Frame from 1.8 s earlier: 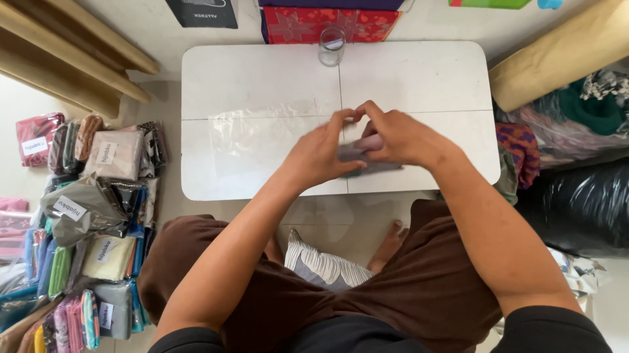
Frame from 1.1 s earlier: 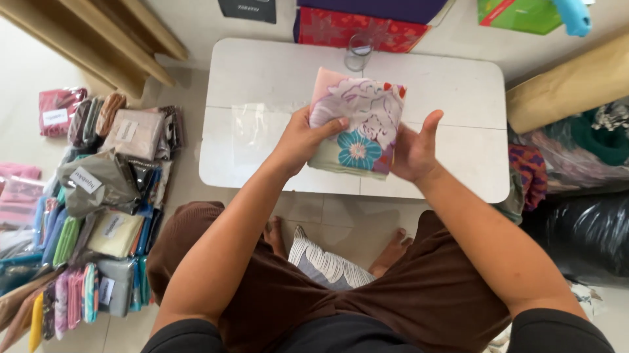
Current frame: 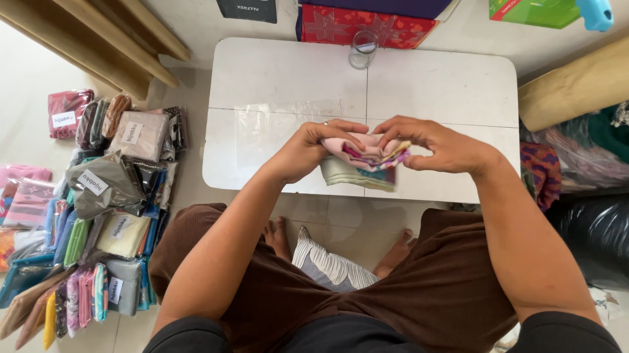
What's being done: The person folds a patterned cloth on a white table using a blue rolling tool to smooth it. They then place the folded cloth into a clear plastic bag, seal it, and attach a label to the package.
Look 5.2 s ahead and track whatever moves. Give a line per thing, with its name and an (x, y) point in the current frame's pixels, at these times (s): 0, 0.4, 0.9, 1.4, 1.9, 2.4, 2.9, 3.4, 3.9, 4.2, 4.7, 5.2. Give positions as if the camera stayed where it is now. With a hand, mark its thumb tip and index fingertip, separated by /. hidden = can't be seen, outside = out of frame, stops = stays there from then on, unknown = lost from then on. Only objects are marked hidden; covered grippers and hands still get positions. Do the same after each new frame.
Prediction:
folded floral patterned cloth: (362, 160) (349, 132) (364, 143) (365, 148) (366, 153) (363, 140) (360, 130) (354, 133) (352, 134) (340, 134) (343, 131) (339, 140)
clear plastic bag: (285, 135) (285, 135) (285, 135) (314, 134) (325, 135) (338, 138) (342, 133) (320, 136) (306, 145) (283, 143) (282, 141) (276, 161)
left hand: (348, 150)/(362, 146) (337, 125)/(334, 110) (320, 152)/(323, 135) (325, 147)/(326, 145) (329, 139)/(331, 137) (335, 139)/(337, 137) (331, 127)/(305, 107) (320, 133)/(318, 119) (340, 134)/(341, 122) (303, 121)/(331, 115) (301, 117)/(337, 103) (302, 118)/(338, 112)
right hand: (390, 170)/(380, 150) (355, 155)/(359, 118) (379, 149)/(368, 135) (382, 155)/(370, 145) (382, 156)/(371, 145) (378, 146)/(367, 132) (366, 141)/(365, 124) (357, 149)/(360, 127) (352, 149)/(359, 122) (338, 161)/(349, 129) (345, 177)/(341, 137) (356, 168)/(346, 134)

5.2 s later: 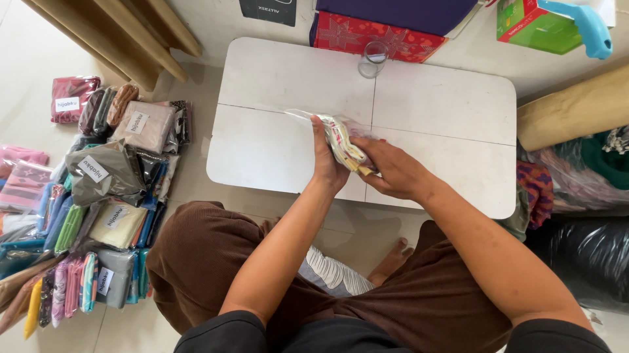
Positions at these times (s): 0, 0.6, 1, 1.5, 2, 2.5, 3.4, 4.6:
folded floral patterned cloth: (346, 142) (344, 133) (342, 127) (345, 134) (383, 129) (398, 110) (382, 120) (381, 117)
clear plastic bag: (332, 133) (335, 123) (340, 123) (339, 130) (380, 132) (398, 107) (382, 118) (387, 108)
left hand: (312, 118)/(346, 116) (346, 118)/(353, 107) (355, 124)/(344, 108) (323, 125)/(348, 120) (323, 135)/(309, 139) (381, 126)/(381, 86) (368, 127)/(369, 73) (357, 98)/(362, 91)
right hand: (360, 171)/(353, 137) (357, 150)/(343, 133) (354, 151)/(350, 136) (360, 159)/(362, 144) (398, 143)/(398, 122) (423, 130)/(436, 88) (426, 105)/(427, 86) (431, 133)/(446, 75)

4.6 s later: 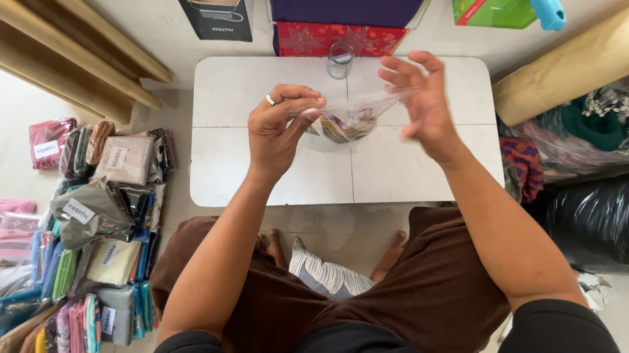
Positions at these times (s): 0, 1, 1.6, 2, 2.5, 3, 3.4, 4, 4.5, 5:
folded floral patterned cloth: (345, 125) (344, 113) (345, 96) (337, 118) (340, 126) (343, 139) (336, 132) (343, 142) (335, 136) (338, 138)
clear plastic bag: (349, 115) (333, 78) (337, 61) (336, 76) (340, 89) (345, 111) (342, 110) (342, 134) (341, 114) (339, 128)
left hand: (317, 110)/(320, 102) (330, 119)/(329, 100) (335, 137)/(320, 93) (321, 111)/(321, 88) (316, 105)/(325, 99) (325, 112)/(327, 99) (321, 113)/(324, 104) (340, 138)/(342, 128) (324, 119)/(327, 114) (319, 130)/(322, 126)
right hand: (396, 134)/(404, 73) (363, 147)/(362, 113) (363, 142)/(365, 121) (361, 154)/(356, 110) (369, 122)/(369, 100) (370, 119)/(370, 109) (370, 119)/(369, 107) (340, 125)/(344, 117) (380, 126)/(379, 68) (360, 122)/(359, 115)

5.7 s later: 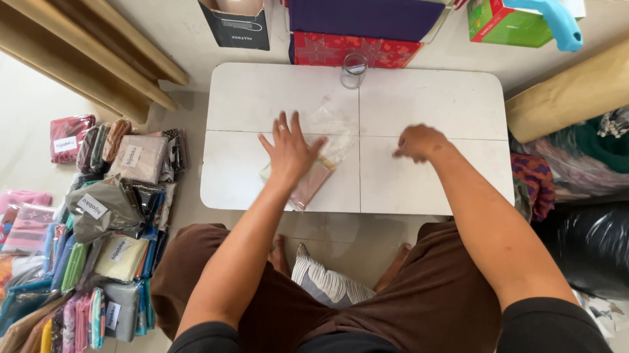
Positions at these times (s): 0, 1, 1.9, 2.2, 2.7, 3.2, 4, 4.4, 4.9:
folded floral patterned cloth: (303, 177) (289, 152) stops
white hijabku label: hidden hidden (371, 136) (373, 139) (349, 142) (340, 141) (335, 147) (332, 149) (329, 151)
left hand: (322, 143)/(294, 114) (316, 184)/(304, 133) (303, 171)/(280, 137) (303, 170)/(280, 136) (303, 169)/(280, 135) (304, 169)/(281, 135) (314, 176)/(314, 158) (317, 176)/(316, 157) (319, 177)/(311, 143)
right hand: (390, 156)/(397, 149) (359, 67)/(361, 61) (374, 133)/(373, 130) (374, 136)/(373, 132) (354, 137)/(351, 135) (348, 138)/(346, 134) (337, 149)/(336, 141) (332, 153)/(332, 145) (333, 152)/(330, 145)

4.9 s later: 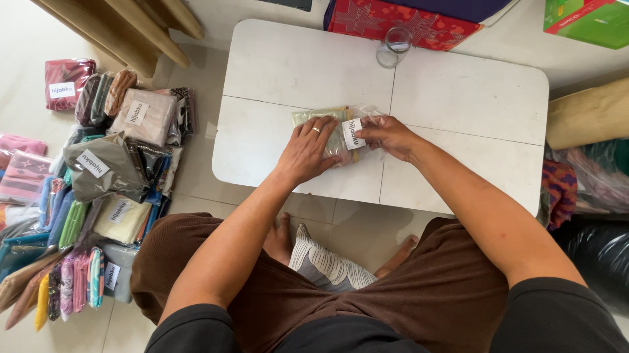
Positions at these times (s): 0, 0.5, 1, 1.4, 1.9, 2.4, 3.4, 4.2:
clear plastic bag: (340, 135) (338, 136) (338, 137) (336, 138) (337, 139) (336, 138) (335, 140) (348, 123)
white hijabku label: (353, 133) (345, 134) (344, 137) (341, 137) (335, 139) (336, 138) (330, 139) (329, 141)
left hand: (338, 160)/(335, 123) (340, 162)/(337, 122) (335, 160)/(333, 115) (330, 161)/(329, 121) (330, 161)/(328, 120) (332, 161)/(328, 119) (332, 161)/(328, 119) (339, 152)/(311, 108)
right hand: (357, 135)/(355, 128) (351, 135)/(349, 128) (350, 136)/(345, 131) (347, 144)/(346, 134) (348, 145)/(343, 132) (345, 143)/(341, 132) (340, 145)/(337, 135) (408, 100)/(411, 81)

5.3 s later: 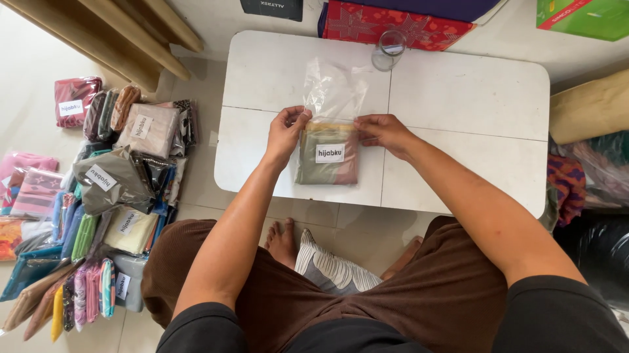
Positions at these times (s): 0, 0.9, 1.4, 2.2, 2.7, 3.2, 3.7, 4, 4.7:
folded floral patterned cloth: (328, 154) (350, 133) (350, 138) (343, 113) (342, 125) (335, 126) (339, 126) (344, 116) (113, 236)
clear plastic bag: (331, 127) (351, 113) (351, 116) (343, 113) (342, 125) (335, 126) (339, 126) (344, 116) (113, 236)
white hijabku label: (329, 153) hidden hidden (342, 125) (338, 123) (338, 124) (339, 124) (342, 124) (119, 237)
left hand: (309, 111)/(306, 111) (321, 122)/(314, 119) (323, 131)/(327, 124) (332, 130)/(316, 121) (339, 127)/(324, 94) (340, 138)/(330, 104) (340, 132)/(309, 105) (334, 123)/(310, 110) (126, 259)/(97, 246)
right hand: (357, 122)/(355, 120) (380, 123)/(378, 122) (381, 126)/(406, 84) (364, 124)/(363, 113) (355, 117)/(361, 89) (336, 121)/(343, 95) (345, 119)/(372, 90) (350, 115)/(368, 92) (305, 181)/(313, 138)

